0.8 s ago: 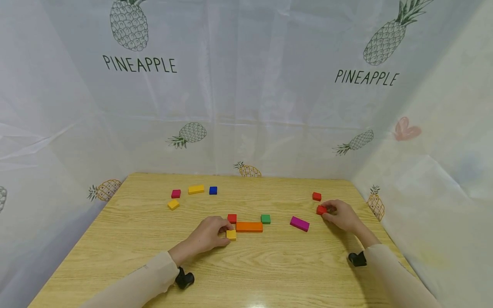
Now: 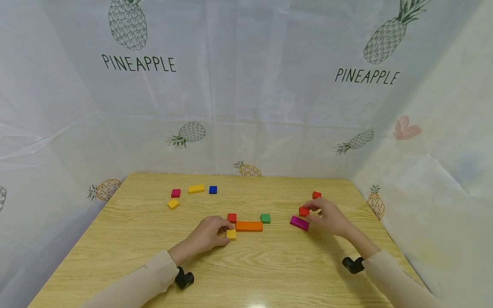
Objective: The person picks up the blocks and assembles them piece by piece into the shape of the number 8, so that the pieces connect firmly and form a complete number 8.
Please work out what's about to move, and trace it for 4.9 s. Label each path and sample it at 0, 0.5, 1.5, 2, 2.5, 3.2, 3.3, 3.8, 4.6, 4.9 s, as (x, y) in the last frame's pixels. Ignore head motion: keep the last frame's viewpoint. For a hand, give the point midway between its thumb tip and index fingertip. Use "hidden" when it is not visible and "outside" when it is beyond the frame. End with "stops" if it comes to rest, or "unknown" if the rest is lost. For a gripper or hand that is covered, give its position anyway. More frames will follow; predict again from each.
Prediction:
red square block: (303, 211) (291, 220) (269, 235) stops
right hand: (308, 215) (295, 225) (273, 240) stops

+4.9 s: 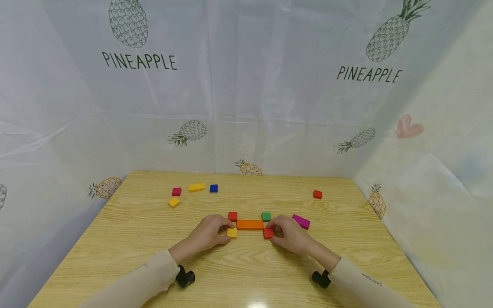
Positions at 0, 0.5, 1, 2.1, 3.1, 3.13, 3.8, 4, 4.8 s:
red square block: (317, 194) (317, 194) (317, 194) (317, 194) (318, 194) (318, 194) (317, 194) (317, 194) (298, 216)
right hand: (270, 238) (271, 238) (272, 235) (315, 197) (322, 196) (322, 196) (321, 197) (320, 196) (300, 221)

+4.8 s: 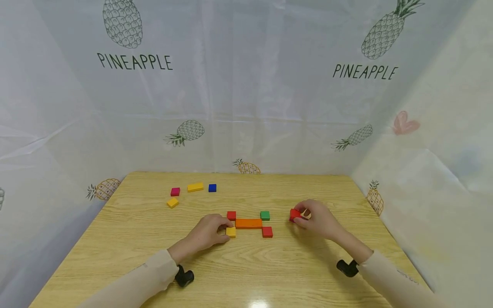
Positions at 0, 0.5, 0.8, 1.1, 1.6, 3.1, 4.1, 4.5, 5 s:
red square block: (295, 214) (279, 238) (273, 243) (269, 245) (267, 246) stops
right hand: (298, 219) (281, 245) (274, 248) (270, 252) stops

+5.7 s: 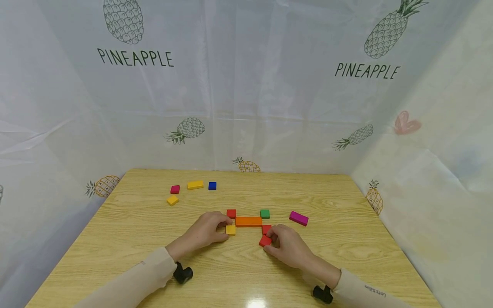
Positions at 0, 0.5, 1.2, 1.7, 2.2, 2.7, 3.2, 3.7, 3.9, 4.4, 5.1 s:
yellow square block: (173, 200) (173, 200) (173, 200) (172, 200) (172, 200) (183, 204) (210, 227) (227, 240) (231, 242) stops
left hand: (231, 234) (216, 213) (174, 197) (171, 202) (169, 204) (181, 208) (208, 232) (226, 246) (230, 248) stops

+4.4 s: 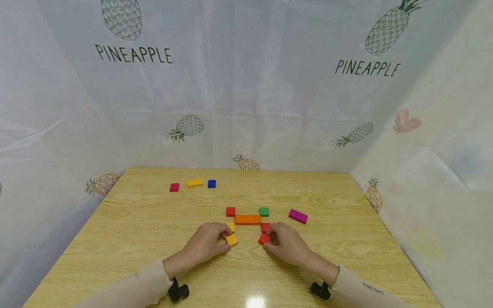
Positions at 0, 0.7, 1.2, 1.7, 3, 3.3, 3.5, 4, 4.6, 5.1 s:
left hand: (231, 246) (232, 246) (232, 246) (232, 245) (232, 246) (229, 240) (223, 229) (198, 196) (190, 183) (191, 185)

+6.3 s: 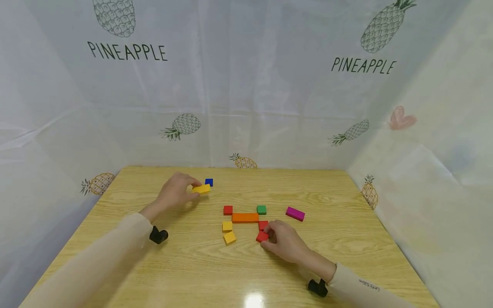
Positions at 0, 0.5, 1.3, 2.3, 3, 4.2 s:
yellow rectangular block: (201, 190) (225, 218) (246, 244) stops
left hand: (199, 194) (222, 221) (246, 248) stops

